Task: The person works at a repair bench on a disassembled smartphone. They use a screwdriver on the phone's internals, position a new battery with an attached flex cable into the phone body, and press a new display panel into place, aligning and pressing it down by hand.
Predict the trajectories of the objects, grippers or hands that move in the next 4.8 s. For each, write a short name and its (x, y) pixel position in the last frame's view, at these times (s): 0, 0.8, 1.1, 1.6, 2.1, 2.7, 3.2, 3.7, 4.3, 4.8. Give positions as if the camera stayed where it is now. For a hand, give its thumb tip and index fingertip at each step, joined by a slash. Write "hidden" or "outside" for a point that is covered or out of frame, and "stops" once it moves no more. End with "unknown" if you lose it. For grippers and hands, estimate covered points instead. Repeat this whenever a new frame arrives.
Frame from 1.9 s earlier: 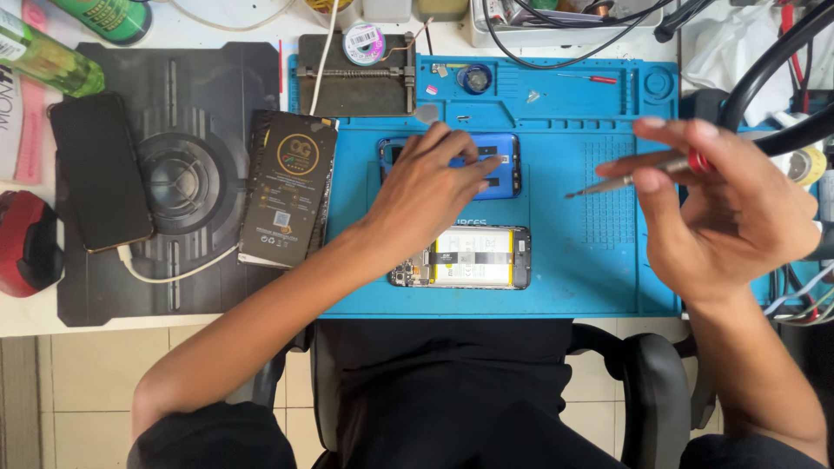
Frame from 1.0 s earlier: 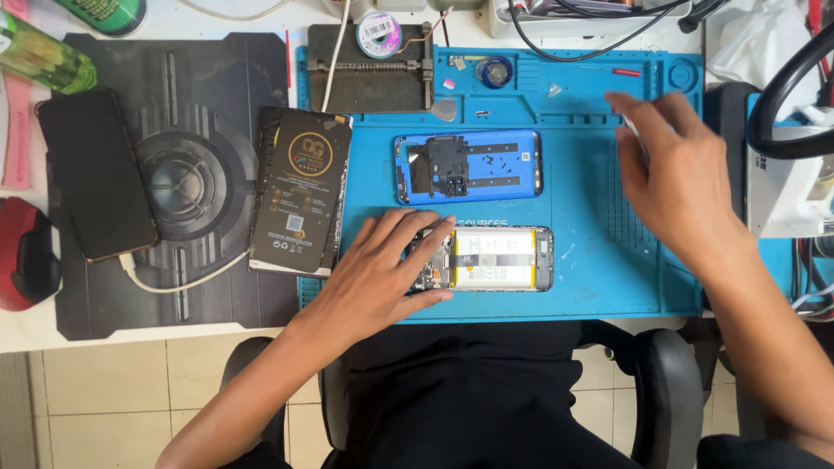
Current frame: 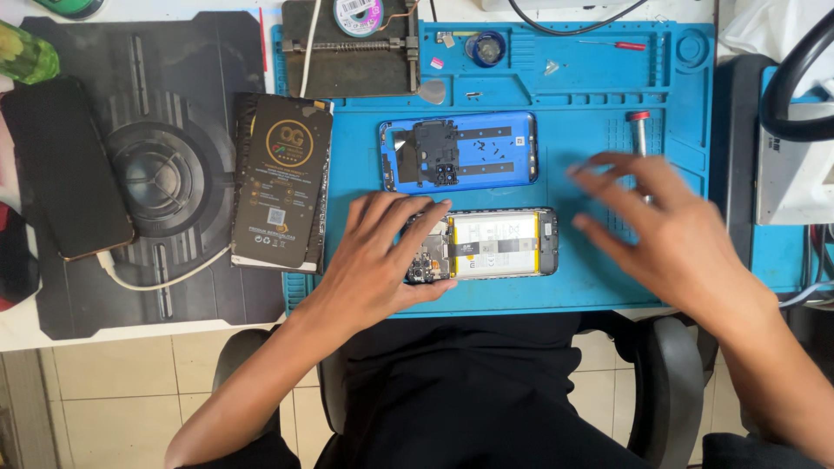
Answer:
right hand: (582, 223)/(574, 170) (588, 221)/(518, 225) (568, 230)/(536, 223) (578, 225)/(528, 229) (588, 227)/(528, 228) (570, 251)/(525, 245) (569, 252)/(521, 249) (450, 95)/(444, 93) (461, 92)/(437, 84) (461, 82)/(445, 64)

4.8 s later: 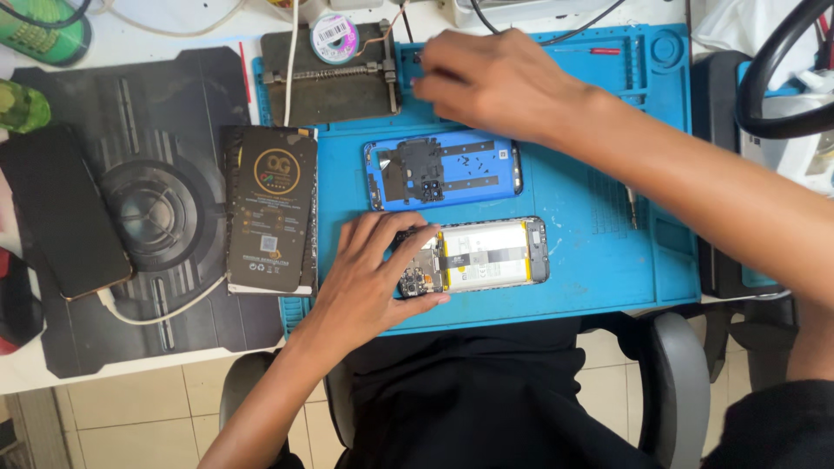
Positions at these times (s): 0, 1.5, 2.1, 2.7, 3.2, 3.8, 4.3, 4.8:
translucent plastic pry pick: hidden (527, 211) (529, 213) (531, 215) (534, 221) (538, 221) (542, 247) (574, 235)
small black speaker module: (538, 250) (538, 250) (538, 250) (538, 250) (538, 250) (548, 257) (555, 284) (549, 288)
right hand: (439, 101)/(422, 85) (540, 215)/(526, 200) (543, 210)/(531, 201) (540, 210)/(530, 199) (540, 221)/(534, 215) (545, 221)/(533, 211) (549, 237)/(534, 228) (593, 242)/(578, 234)

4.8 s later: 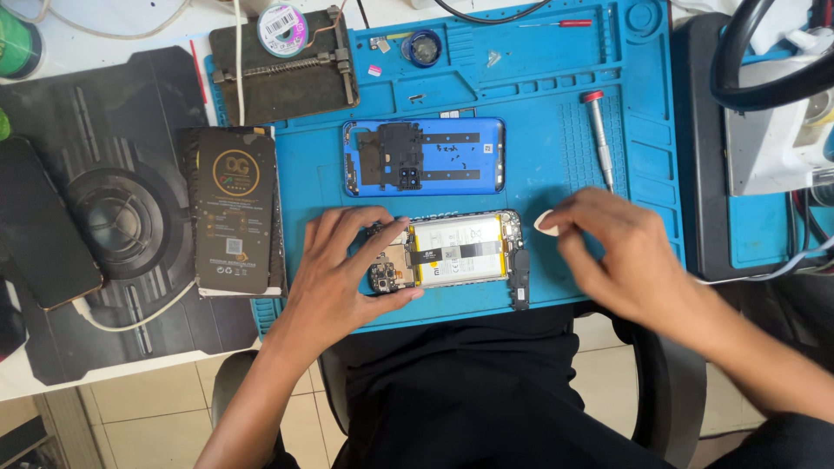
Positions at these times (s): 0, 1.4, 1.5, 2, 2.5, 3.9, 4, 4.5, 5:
translucent plastic pry pick: (546, 223) hidden hidden (513, 136) hidden (548, 158) stops
small black speaker module: (520, 279) (490, 143) (485, 144) stops
left hand: (416, 298)/(401, 224) (377, 213)/(345, 100) (374, 211)/(344, 100) (378, 213)/(344, 100) (393, 215)/(371, 107) (496, 230)/(517, 218) (497, 230)/(516, 219) (501, 227)/(509, 211) (496, 228)/(500, 220)
right hand: (564, 230)/(549, 222) (519, 177)/(483, 157) (516, 169)/(481, 151) (514, 163)/(504, 129) (544, 170)/(531, 146) (535, 241)/(534, 208) stops

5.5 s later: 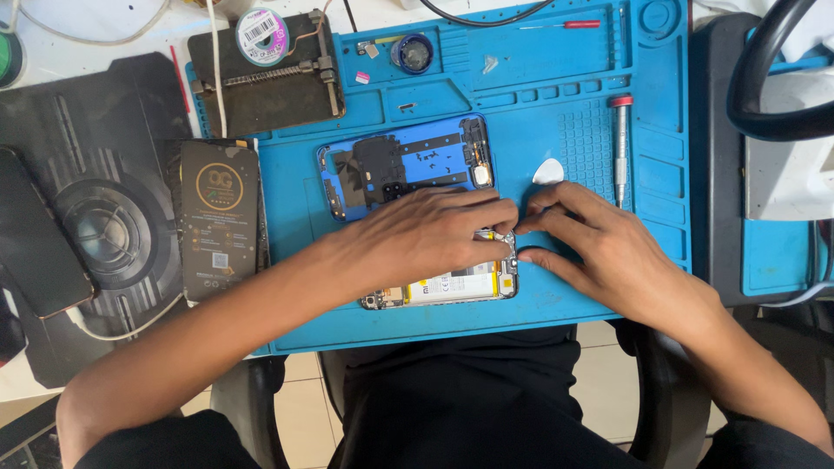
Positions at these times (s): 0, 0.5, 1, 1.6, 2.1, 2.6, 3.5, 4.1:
new display panel with printed film: (219, 219) (219, 219) (219, 219) (215, 224) (213, 231) (337, 196) (390, 165) (471, 128)
left hand: (478, 260)/(505, 254) (482, 265)/(491, 238) (322, 239)/(249, 168) (258, 240)/(101, 178) (232, 267)/(47, 162) (373, 238)/(169, 107) (366, 238)/(297, 115) (399, 202)/(405, 130)
right hand: (527, 263)/(523, 228) (527, 262)/(523, 230) (529, 262)/(525, 227) (538, 279)/(533, 230) (488, 326)/(474, 284) (425, 367)/(437, 288) (438, 116)/(460, 107) (571, 95)/(526, 109)

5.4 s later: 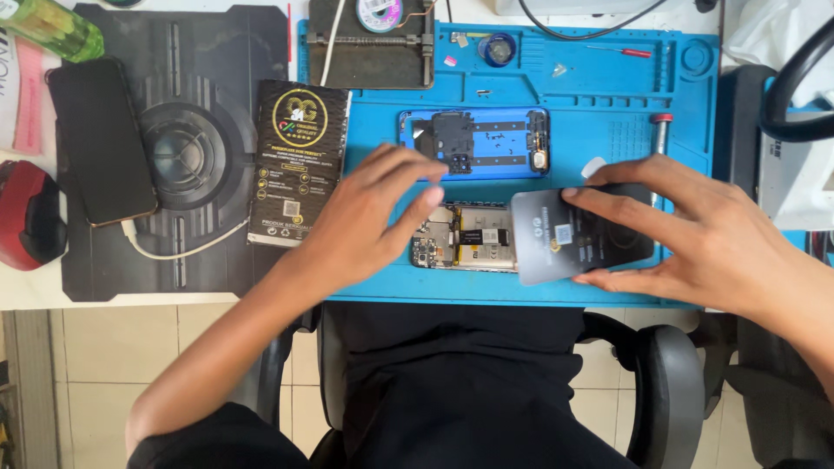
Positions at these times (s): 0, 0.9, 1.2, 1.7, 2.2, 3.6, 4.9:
new display panel with printed film: (582, 232) (626, 243) (625, 240) (634, 251) (637, 254) (639, 241) (637, 249)
left hand: (440, 195)/(440, 176) (447, 261)/(446, 236) (451, 265)/(448, 239) (458, 265)/(455, 240) (461, 263)/(458, 241) (454, 257)/(453, 236) (449, 286)/(452, 252)
right hand: (598, 282)/(579, 196) (632, 293)/(625, 214) (629, 290)/(624, 211) (641, 293)/(628, 220) (644, 294)/(637, 223) (653, 286)/(636, 207) (647, 298)/(638, 219)

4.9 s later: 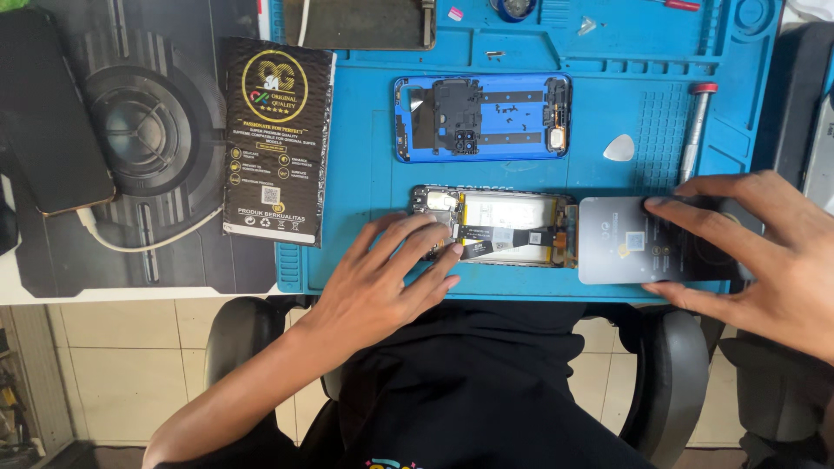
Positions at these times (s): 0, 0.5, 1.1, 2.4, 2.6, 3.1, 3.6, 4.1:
left hand: (450, 281)/(454, 245) (445, 283)/(453, 244) (446, 275)/(454, 239) (425, 264)/(446, 226) (430, 265)/(445, 228) (432, 262)/(449, 229) (437, 260)/(442, 236) (444, 264)/(444, 230)

